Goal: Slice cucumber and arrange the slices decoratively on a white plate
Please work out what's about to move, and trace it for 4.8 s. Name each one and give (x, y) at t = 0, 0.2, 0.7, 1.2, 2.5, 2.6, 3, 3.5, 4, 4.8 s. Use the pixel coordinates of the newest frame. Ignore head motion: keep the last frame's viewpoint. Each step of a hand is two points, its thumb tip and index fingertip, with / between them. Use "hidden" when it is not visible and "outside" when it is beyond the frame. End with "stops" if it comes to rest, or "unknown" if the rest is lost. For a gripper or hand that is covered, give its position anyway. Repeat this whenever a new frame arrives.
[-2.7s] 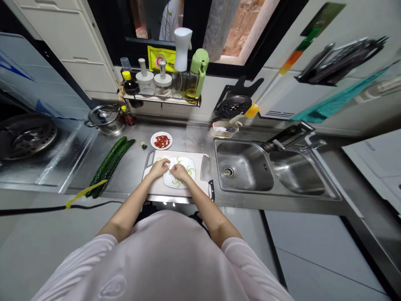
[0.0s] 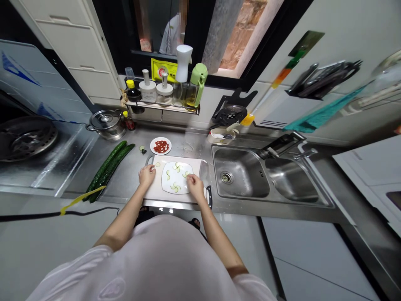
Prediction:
thin cucumber slice: (157, 165) (157, 165) (157, 164) (162, 162) (169, 174) (168, 175) (169, 174) (170, 174) (170, 169) (169, 167)
left hand: (154, 169)/(155, 167) (154, 168)/(153, 165) (158, 166)/(157, 163) (165, 162)/(163, 160) (168, 170)/(172, 175) (168, 171)/(171, 172) (168, 175)/(168, 168) (172, 176)/(169, 168) (170, 169)/(168, 163) (167, 169)/(166, 166)
right hand: (189, 178)/(187, 177) (193, 182)/(191, 182) (194, 185)/(191, 185) (190, 176)/(189, 174) (172, 171)/(171, 173) (171, 172)/(171, 174) (172, 173)/(172, 175) (174, 172)/(173, 173) (173, 167)/(173, 169) (172, 167)/(174, 169)

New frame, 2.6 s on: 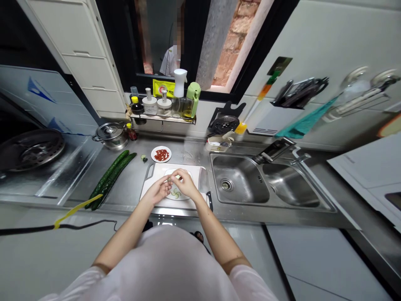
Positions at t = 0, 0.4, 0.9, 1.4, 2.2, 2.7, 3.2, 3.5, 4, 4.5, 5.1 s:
left hand: (169, 176)/(171, 178) (169, 179)/(169, 174) (172, 181)/(170, 173) (170, 174)/(169, 168) (168, 175)/(167, 173) (166, 180)/(167, 179) (164, 181)/(167, 181) (164, 181)/(167, 180) (164, 181)/(167, 180) (165, 183)/(169, 181) (166, 185)/(169, 184)

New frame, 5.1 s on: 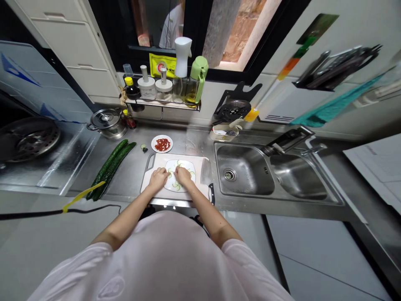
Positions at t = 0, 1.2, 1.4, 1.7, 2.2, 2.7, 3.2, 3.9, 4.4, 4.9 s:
small red chili piece: hidden hidden hidden hidden hidden hidden hidden hidden (165, 143) (176, 154)
left hand: (167, 177)/(170, 176) (164, 176)/(170, 173) (165, 176)/(171, 174) (165, 176)/(170, 175) (159, 172)/(164, 167) (158, 162)/(159, 158) (160, 148)/(160, 147) (167, 146)/(167, 148) (166, 144)/(166, 145) (176, 155)/(175, 155)
right hand: (176, 172)/(176, 172) (205, 168)/(204, 168) (203, 170)/(202, 170) (202, 171)/(201, 171) (203, 170)/(201, 170) (192, 179)/(191, 178) (192, 179)/(191, 179) (193, 179)/(191, 178) (193, 178)/(191, 177) (191, 167)/(189, 166)

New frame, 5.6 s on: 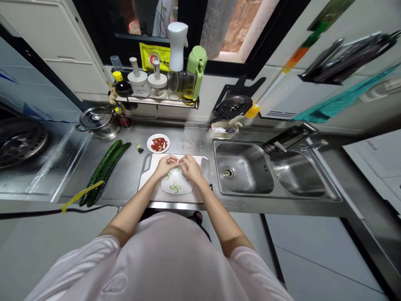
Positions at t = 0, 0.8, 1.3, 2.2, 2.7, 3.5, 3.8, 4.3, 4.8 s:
left hand: (180, 164)/(177, 161) (174, 165)/(175, 163) (176, 165)/(177, 164) (176, 166)/(177, 165) (170, 161)/(172, 159) (160, 146)/(161, 146) (162, 146)/(161, 147) (162, 144)/(163, 145) (168, 140)/(168, 141)
right hand: (181, 163)/(179, 163) (179, 166)/(179, 167) (179, 166)/(179, 166) (180, 166)/(179, 166) (184, 166)/(182, 167) (189, 182)/(187, 184) (190, 181)/(188, 183) (191, 182)/(189, 183) (190, 179)/(187, 181)

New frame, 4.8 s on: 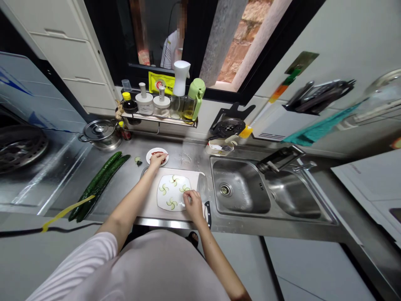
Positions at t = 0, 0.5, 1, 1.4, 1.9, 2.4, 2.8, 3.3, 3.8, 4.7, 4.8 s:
small red chili piece: (167, 155) (172, 161) (175, 166) (178, 171) (184, 186) stops
left hand: (168, 155)/(167, 155) (171, 162)/(171, 161) (175, 167)/(174, 167) (177, 172)/(177, 171) (178, 189)/(179, 187) (180, 193)/(183, 189) (181, 194)/(185, 190) (181, 194)/(185, 190) (181, 194)/(184, 190) (174, 186)/(176, 185) (169, 181)/(171, 180)
right hand: (187, 195)/(184, 196) (181, 168)/(179, 168) (178, 168)/(176, 167) (179, 173)/(177, 173) (187, 186)/(186, 187) (186, 189)/(186, 190) (186, 190)/(185, 190) (186, 189)/(186, 189) (186, 189)/(185, 189) (188, 189)/(185, 189) (188, 192)/(185, 192)

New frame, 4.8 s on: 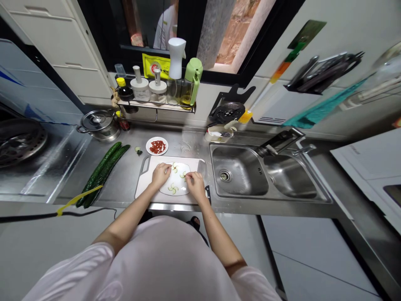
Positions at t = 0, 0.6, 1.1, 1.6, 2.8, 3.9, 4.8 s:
small red chili piece: hidden hidden hidden (156, 148) (172, 157) (174, 168) (173, 186)
left hand: (170, 168)/(172, 167) (158, 153)/(159, 152) (160, 151)/(159, 152) (159, 149)/(158, 150) (168, 155)/(168, 158) (170, 167)/(169, 168) (171, 187)/(172, 186)
right hand: (189, 177)/(186, 177) (187, 180)/(185, 180) (189, 181)/(186, 181) (189, 181)/(186, 182) (178, 159)/(175, 159) (177, 169)/(175, 169) (174, 188)/(175, 189)

